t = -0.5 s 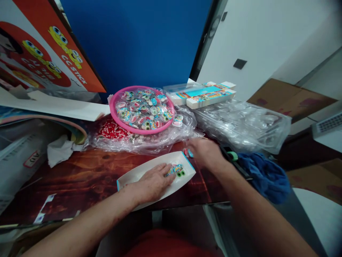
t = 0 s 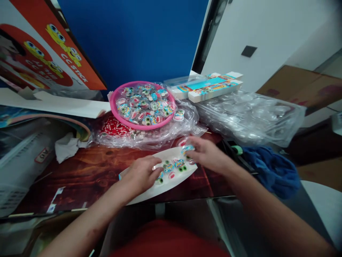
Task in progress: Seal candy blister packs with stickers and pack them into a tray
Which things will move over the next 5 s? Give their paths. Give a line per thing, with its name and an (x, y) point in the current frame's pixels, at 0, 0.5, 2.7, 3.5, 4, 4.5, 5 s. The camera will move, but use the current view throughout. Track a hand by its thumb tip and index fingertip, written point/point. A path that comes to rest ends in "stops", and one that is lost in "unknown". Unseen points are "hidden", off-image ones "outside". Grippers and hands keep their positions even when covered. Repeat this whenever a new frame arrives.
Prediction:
eyeball candy blister pack: (186, 146) (184, 159) stops
eyeball candy blister pack: hidden hidden hidden hidden (156, 110) (153, 176) (152, 179)
left hand: (162, 168)/(163, 167) (181, 171)/(183, 164) (141, 127)/(140, 126) (127, 94)/(127, 88) (142, 172)/(150, 172) (145, 183)/(141, 182) (132, 119)/(126, 110)

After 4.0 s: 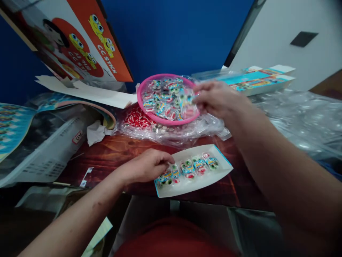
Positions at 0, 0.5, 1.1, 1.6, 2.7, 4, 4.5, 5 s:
eyeball candy blister pack: (188, 103) (175, 171) (175, 175) stops
eyeball candy blister pack: hidden hidden hidden (196, 115) (222, 144) hidden hidden hidden
eyeball candy blister pack: hidden hidden hidden hidden hidden (180, 106) (204, 100) (188, 150)
left hand: (168, 166)/(175, 167) (168, 177)/(163, 175) (160, 110)/(153, 101) (166, 173)/(167, 169) (169, 176)/(166, 177) (178, 116)/(176, 106) (198, 108)/(193, 99) (190, 147)/(182, 136)
right hand: (193, 100)/(188, 96) (182, 165)/(174, 159) (168, 107)/(171, 105) (191, 118)/(193, 120) (224, 149)/(226, 147) (183, 114)/(182, 105) unknown

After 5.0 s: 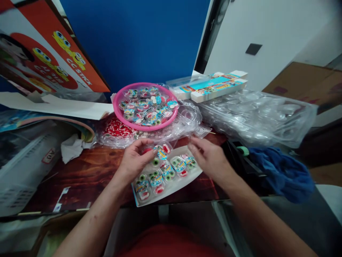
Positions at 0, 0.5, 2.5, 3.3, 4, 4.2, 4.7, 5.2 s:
eyeball candy blister pack: (161, 154) (165, 168) (168, 170) (165, 169) (169, 169) (168, 170) (166, 170) (164, 170)
eyeball candy blister pack: hidden (190, 146) (189, 144) (177, 164) stops
left hand: (162, 151)/(155, 142) (165, 155)/(160, 150) (173, 165)/(173, 169) (162, 178)/(166, 169) (165, 185)/(169, 179) (165, 185)/(170, 177) (167, 184)/(168, 177) (159, 158)/(160, 154)
right hand: (184, 151)/(181, 147) (197, 146)/(193, 145) (196, 144)/(194, 143) (177, 172)/(178, 165) (180, 170)/(179, 161) (188, 167)/(185, 164) (186, 158)/(184, 153) (181, 145)/(184, 145)

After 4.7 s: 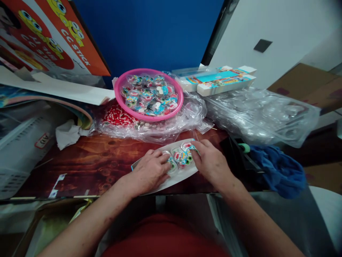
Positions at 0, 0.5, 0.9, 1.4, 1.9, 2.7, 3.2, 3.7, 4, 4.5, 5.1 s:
eyeball candy blister pack: hidden hidden (159, 101) (156, 169) (158, 171) (158, 171) (158, 171) (158, 171) (158, 171) hidden hidden
eyeball candy blister pack: hidden hidden hidden hidden hidden hidden hidden hidden hidden (162, 150) (152, 169)
left hand: (168, 175)/(169, 169) (163, 149)/(164, 146) (146, 111)/(145, 111) (145, 171)/(148, 171) (152, 176)/(149, 174) (171, 172)/(172, 160) (173, 172)/(174, 158) (163, 148)/(163, 136) (138, 99)/(133, 89) (139, 178)/(159, 169) (147, 188)/(156, 176)
right hand: (189, 151)/(186, 147) (184, 138)/(186, 138) (163, 103)/(166, 96) (156, 175)/(159, 167) (185, 153)/(182, 153) (187, 162)/(184, 148) (187, 163)/(182, 153) unknown

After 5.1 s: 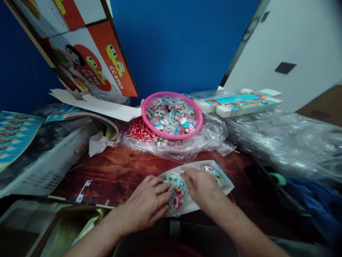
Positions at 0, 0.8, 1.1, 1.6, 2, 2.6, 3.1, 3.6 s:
eyeball candy blister pack: hidden hidden (181, 131) (194, 182) (183, 185) (190, 178) hidden hidden
left hand: (171, 208)/(179, 196) (178, 128)/(170, 119) (177, 141)/(182, 128) (182, 188)/(188, 190) (176, 192)/(182, 185) (180, 190)/(177, 186) (182, 193)/(186, 188) (183, 196)/(188, 190)
right hand: (185, 170)/(177, 169) (187, 165)/(184, 159) (187, 171)/(184, 165) (200, 181)/(190, 175) (184, 182)/(178, 178) (184, 123)/(183, 118) (198, 137)/(194, 137) (206, 137)/(201, 134)

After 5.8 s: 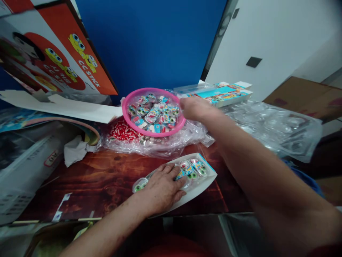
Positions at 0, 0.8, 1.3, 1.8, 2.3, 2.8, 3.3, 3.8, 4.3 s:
eyeball candy blister pack: hidden hidden (181, 113) (189, 167) (188, 168) (189, 169) (189, 169) (189, 169) hidden
left hand: (184, 194)/(186, 180) (189, 190)/(192, 176) (187, 190)/(189, 176) (185, 188)/(190, 168) (187, 187)/(191, 172) (187, 185)/(189, 173) (188, 186)/(189, 174) (186, 186)/(189, 174) (190, 187)/(191, 172)
right hand: (184, 118)/(179, 111) (186, 130)/(184, 131) (179, 124)/(177, 121) (194, 173)/(184, 170) (192, 165)/(188, 164) (174, 123)/(172, 114) unknown

